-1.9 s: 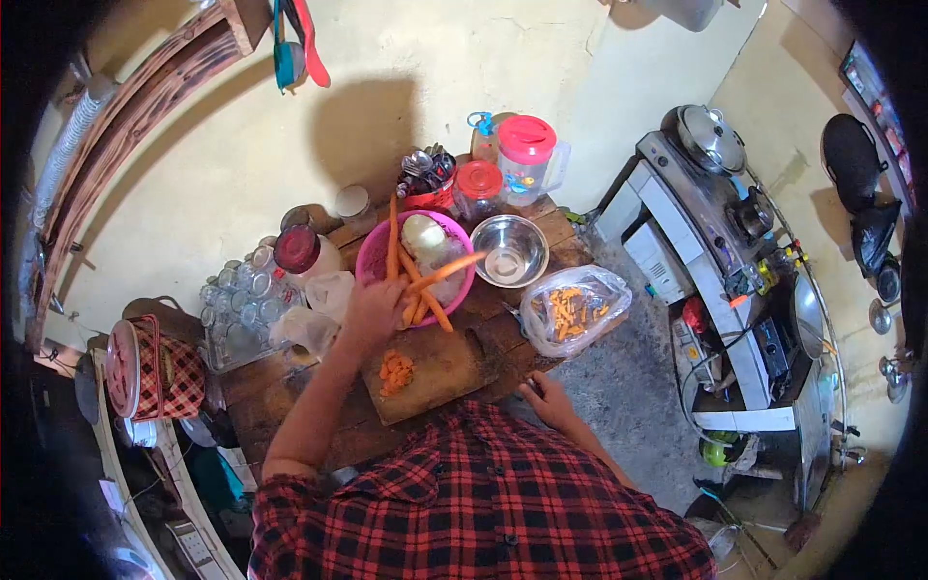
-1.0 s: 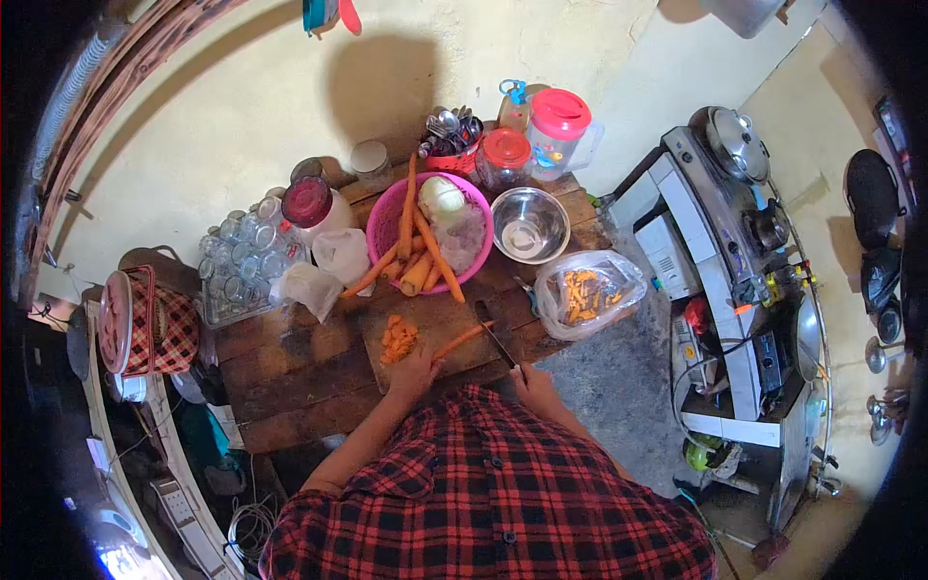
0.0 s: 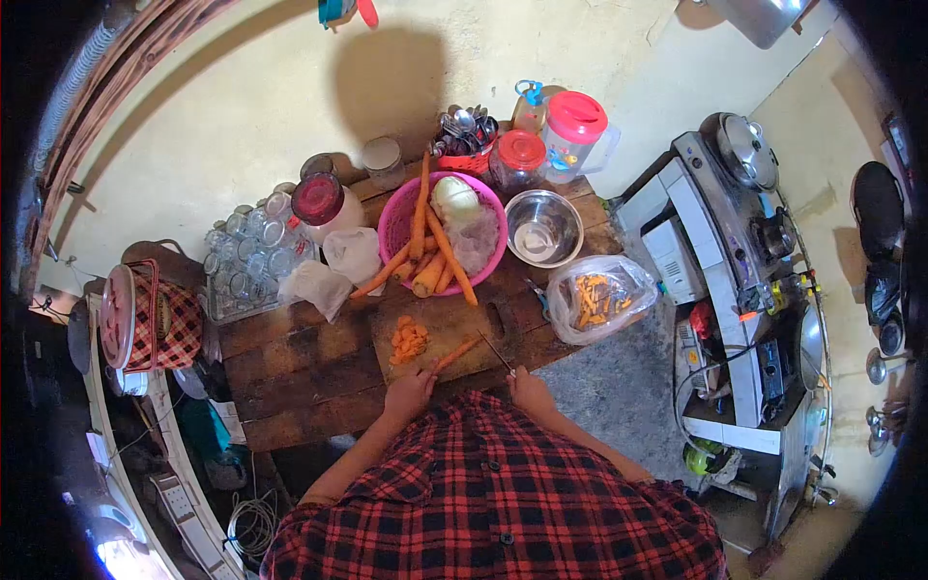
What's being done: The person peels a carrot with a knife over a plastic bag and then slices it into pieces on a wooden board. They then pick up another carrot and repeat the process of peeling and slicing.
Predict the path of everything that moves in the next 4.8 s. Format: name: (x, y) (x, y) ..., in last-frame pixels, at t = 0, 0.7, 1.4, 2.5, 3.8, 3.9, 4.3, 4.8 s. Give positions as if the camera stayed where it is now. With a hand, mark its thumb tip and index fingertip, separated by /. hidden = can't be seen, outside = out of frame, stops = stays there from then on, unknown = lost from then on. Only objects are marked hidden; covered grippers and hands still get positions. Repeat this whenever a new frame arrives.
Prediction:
kitchen knife: (497, 354) (506, 358) (495, 330) (429, 351) (491, 343) stops
long carrot: (450, 357) (442, 361) (389, 334) (337, 353) (434, 362) stops
left hand: (434, 379)/(435, 359) (426, 376)/(426, 367) (401, 343)/(402, 337) (337, 352)/(331, 347) (425, 366)/(429, 365) stops
right hand: (508, 376)/(520, 376) (502, 370)/(515, 365) (489, 338)/(493, 329) (456, 350)/(454, 345) (501, 364)/(515, 365) (500, 364)/(513, 363) stops

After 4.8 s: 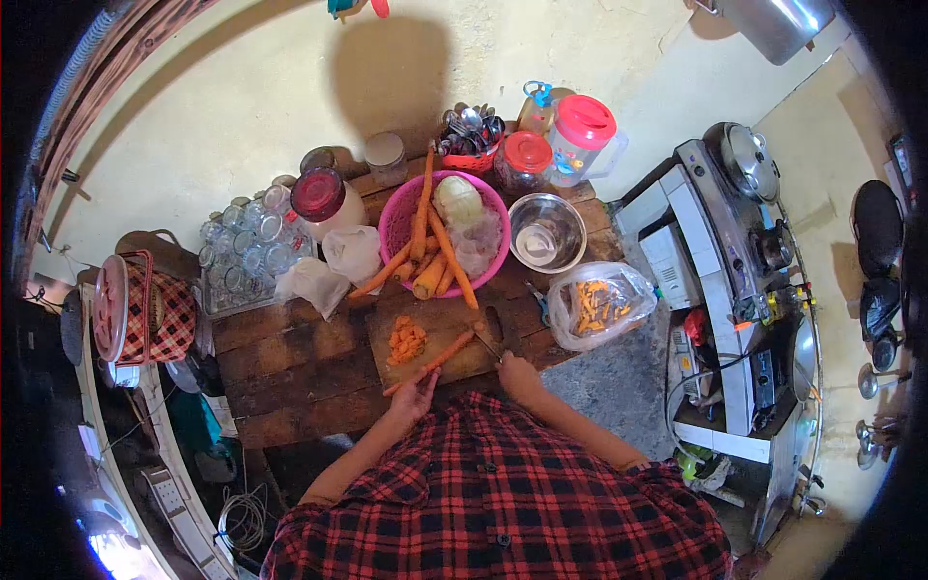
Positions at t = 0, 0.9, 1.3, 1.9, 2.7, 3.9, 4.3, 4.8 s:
kitchen knife: (489, 347) (485, 309) (484, 301) (516, 228) (485, 352) stops
long carrot: (431, 362) (402, 361) (400, 351) (444, 356) (443, 362) stops
left hand: (420, 366)/(426, 367) (392, 361)/(394, 356) (388, 352)/(390, 346) (434, 364)/(445, 369) (458, 361)/(452, 355) (455, 360)/(451, 357) (458, 357)/(451, 359) (457, 362)/(454, 352)
right hand: (497, 365)/(508, 363) (494, 317)/(501, 309) (494, 315)/(502, 310) (512, 257)/(524, 248) (499, 373)/(511, 373) (496, 376)/(508, 373) (490, 371)/(502, 368) (496, 378)/(510, 374)

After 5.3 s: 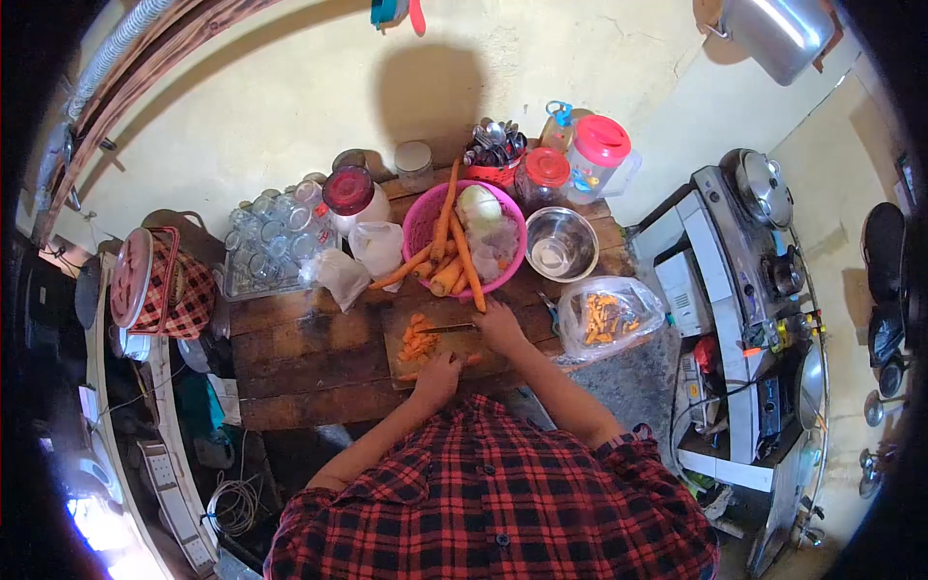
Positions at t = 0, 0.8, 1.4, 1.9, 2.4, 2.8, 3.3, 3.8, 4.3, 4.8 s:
kitchen knife: (451, 328) (507, 344) (506, 370) (508, 363) (510, 362) (501, 352) (508, 368) (448, 330) (450, 348) (507, 359)
long carrot: (442, 368) (464, 351) (471, 347) (471, 348) (472, 346) (471, 345) (465, 350) (448, 361) (445, 366) (480, 338)
short carrot chunk: hidden hidden hidden hidden hidden hidden (483, 321) (467, 312) (448, 312) (448, 312)
left hand: (456, 369)/(460, 359) (480, 349)/(478, 336) (472, 358)/(470, 348) (470, 358)/(470, 344) (468, 357)/(471, 344) (468, 354)/(468, 348) (467, 357)/(470, 342) (456, 369)/(462, 355) (460, 367)/(463, 355) (478, 351)/(478, 342)
right hand: (480, 326)/(479, 317) (522, 367)/(529, 354) (512, 386)/(519, 382) (512, 378)/(525, 384) (516, 375)/(531, 380) (514, 371)/(527, 373) (510, 374)/(521, 372) (471, 327)/(465, 315) (475, 344)/(470, 335) (513, 367)/(527, 371)

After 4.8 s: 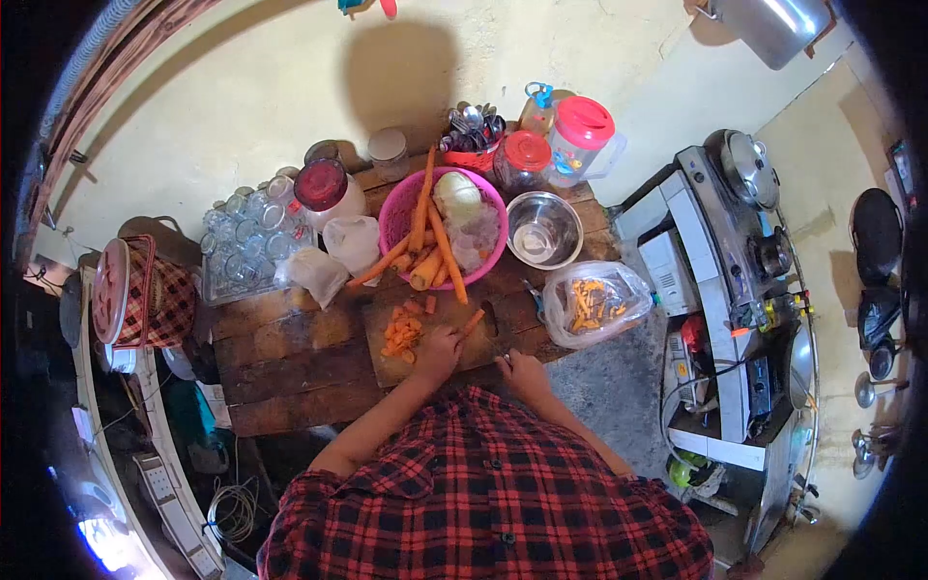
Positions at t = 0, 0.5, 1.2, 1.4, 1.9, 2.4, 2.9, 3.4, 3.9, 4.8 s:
kitchen knife: (493, 351) (490, 341) (483, 334) (497, 334) (492, 337) (485, 353) (484, 351) (473, 342) (490, 338) (633, 338)
long carrot: (464, 331) (463, 329) (460, 328) (446, 349) (458, 335) (461, 333) (457, 334) (455, 334) (442, 349) (629, 312)
short carrot chunk: hidden hidden hidden (471, 312) (442, 321) (437, 317) (437, 317) (437, 317) (437, 317) hidden
left hand: (462, 345)/(462, 335) (462, 345)/(463, 333) (453, 347)/(453, 337) (440, 360)/(444, 346) (452, 346)/(455, 329) (453, 347)/(451, 335) (446, 351)/(441, 345) (447, 349)/(441, 344) (439, 357)/(440, 344) (628, 312)/(629, 309)
right hand: (499, 359)/(514, 362) (501, 356)/(515, 359) (491, 352)/(505, 350) (502, 356)/(513, 358) (499, 354)/(506, 354) (491, 366)/(503, 366) (494, 366)/(504, 366) (484, 359)/(495, 359) (494, 354)/(506, 354) (660, 335)/(657, 346)

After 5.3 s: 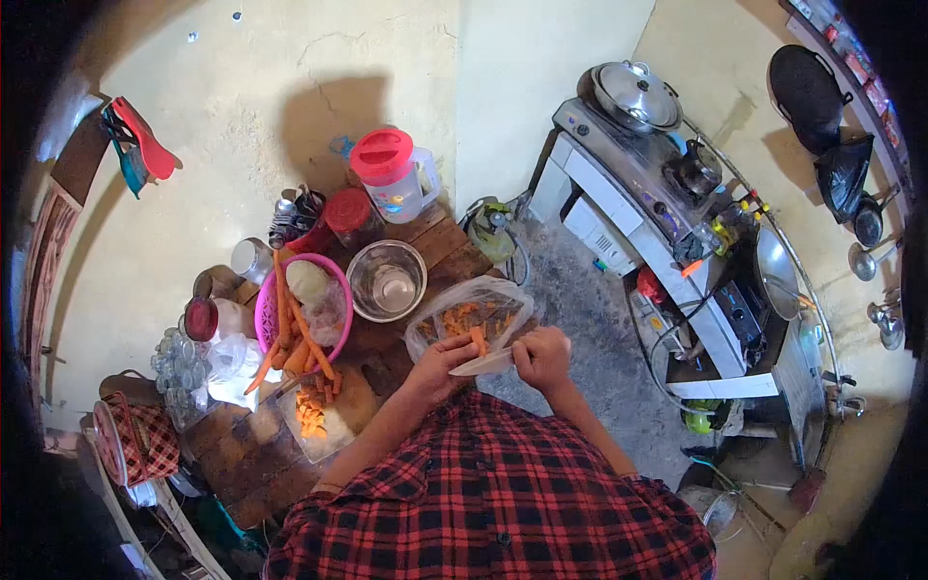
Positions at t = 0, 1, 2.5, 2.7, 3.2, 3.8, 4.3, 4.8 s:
kitchen knife: (486, 362) (481, 354) (468, 323) (473, 320) (482, 346) (479, 350) (474, 354) (472, 353)
left hand: (471, 345)/(479, 339) (466, 342)/(476, 338) (484, 371)/(480, 341) (481, 366)/(479, 320) (459, 329)/(463, 318) (460, 337)/(464, 320) (463, 339)/(470, 324) (469, 344)/(474, 328)
right hand: (516, 345)/(524, 352) (509, 334)/(520, 344) (500, 316)/(507, 328) (507, 320)/(516, 329) (517, 332)/(527, 340) (504, 334)/(516, 342) (497, 334)/(509, 339) (500, 333)/(509, 339)

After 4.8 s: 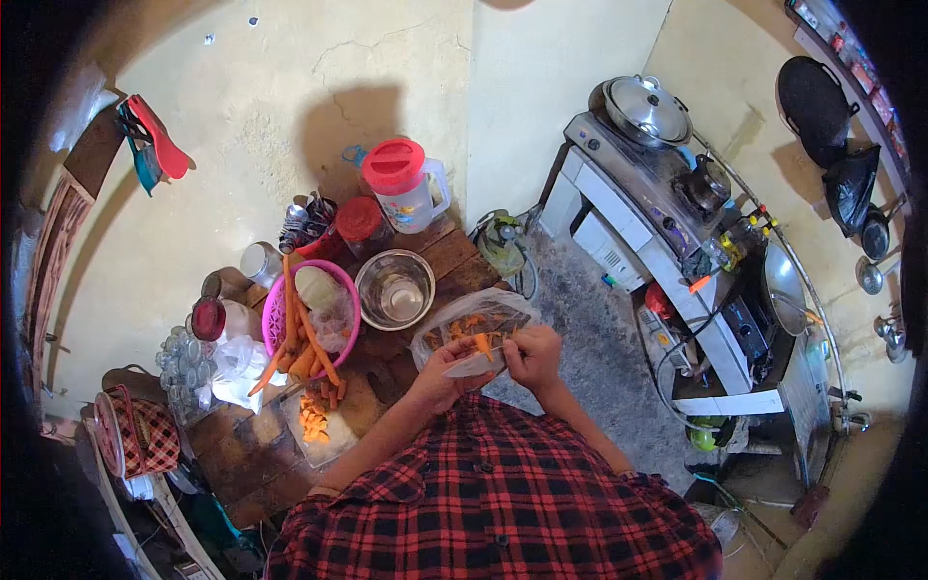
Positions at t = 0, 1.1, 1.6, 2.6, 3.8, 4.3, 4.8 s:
kitchen knife: (477, 364) (476, 335) (494, 325) (476, 363) stops
long carrot: (481, 345) (490, 365) (469, 338) (470, 339) (473, 341) (479, 340) (491, 356)
left hand: (475, 355)/(480, 339) (483, 364)/(488, 349) (475, 371)/(476, 324) (462, 347)/(467, 321) (470, 350)/(469, 324) (474, 351)/(476, 327) (484, 361)/(490, 336)
right hand: (505, 345)/(515, 351) (505, 324)/(511, 334) (525, 327)/(532, 331) (505, 346)/(515, 347) (506, 351)/(517, 352) (509, 345)/(521, 351) (508, 340)/(521, 344)

